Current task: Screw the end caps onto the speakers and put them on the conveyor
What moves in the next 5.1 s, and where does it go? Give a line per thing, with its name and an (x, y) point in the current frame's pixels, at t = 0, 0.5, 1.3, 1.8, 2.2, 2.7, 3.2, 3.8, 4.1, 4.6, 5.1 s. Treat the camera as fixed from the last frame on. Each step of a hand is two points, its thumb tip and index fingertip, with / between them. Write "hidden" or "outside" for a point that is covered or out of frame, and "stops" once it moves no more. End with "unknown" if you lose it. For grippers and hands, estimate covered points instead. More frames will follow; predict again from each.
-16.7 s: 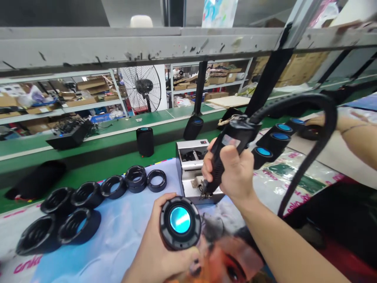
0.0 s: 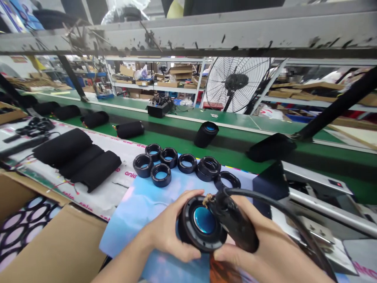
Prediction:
black corded electric screwdriver: (234, 222) (229, 218) hidden outside hidden hidden hidden outside hidden hidden hidden
black cylindrical speaker: (200, 224) (202, 226) (263, 234) (284, 242) (274, 240) (275, 240) (274, 240) (273, 239) (281, 241) (266, 234) (271, 237)
black ring end cap: (204, 222) (203, 225) (263, 231) (284, 239) (275, 238) (276, 238) (276, 238) (273, 236) (282, 238) (265, 230) (271, 234)
left hand: (202, 267)/(205, 193) (227, 282)/(192, 185) (304, 268)/(252, 203) (333, 280)/(269, 209) (298, 274)/(270, 210) (304, 278)/(272, 213) (306, 280)/(274, 213) outside/(261, 205) outside/(267, 208) outside/(276, 211) outside/(304, 216)
right hand: (222, 242)/(210, 218) (228, 253)/(210, 226) unknown

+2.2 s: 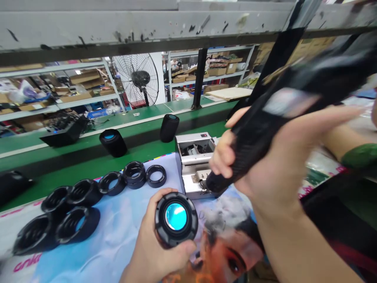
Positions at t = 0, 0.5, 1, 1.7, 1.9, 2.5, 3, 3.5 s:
black corded electric screwdriver: (271, 122) hidden hidden (231, 149) hidden hidden hidden (230, 146)
black cylindrical speaker: (176, 221) (176, 221) (175, 222) (175, 220) (176, 220) (165, 225) (170, 223) (175, 221)
black ring end cap: (176, 219) (177, 218) (176, 218) (175, 217) (176, 218) (164, 222) (169, 220) (175, 218)
left hand: (192, 238)/(171, 193) (193, 240)/(174, 194) (195, 241)/(174, 194) (193, 249)/(168, 191) (199, 262)/(171, 191) (204, 267)/(174, 191) (211, 218)/(187, 182) (196, 248)/(167, 192)

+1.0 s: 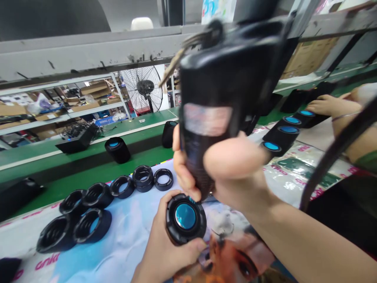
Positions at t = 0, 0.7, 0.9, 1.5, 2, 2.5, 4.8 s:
black corded electric screwdriver: (211, 118) (234, 150) (295, 114) hidden hidden (234, 148) hidden
black cylindrical speaker: (185, 221) (185, 220) (186, 219) (176, 224) (180, 222) (185, 220) (123, 148)
black ring end cap: (186, 218) (185, 217) (186, 217) (174, 220) (180, 219) (185, 218) (123, 136)
left hand: (204, 238)/(182, 195) (204, 246)/(177, 192) (209, 256)/(179, 193) (215, 261)/(182, 192) (219, 216)/(195, 183) (206, 244)/(176, 193) (126, 138)/(120, 136)

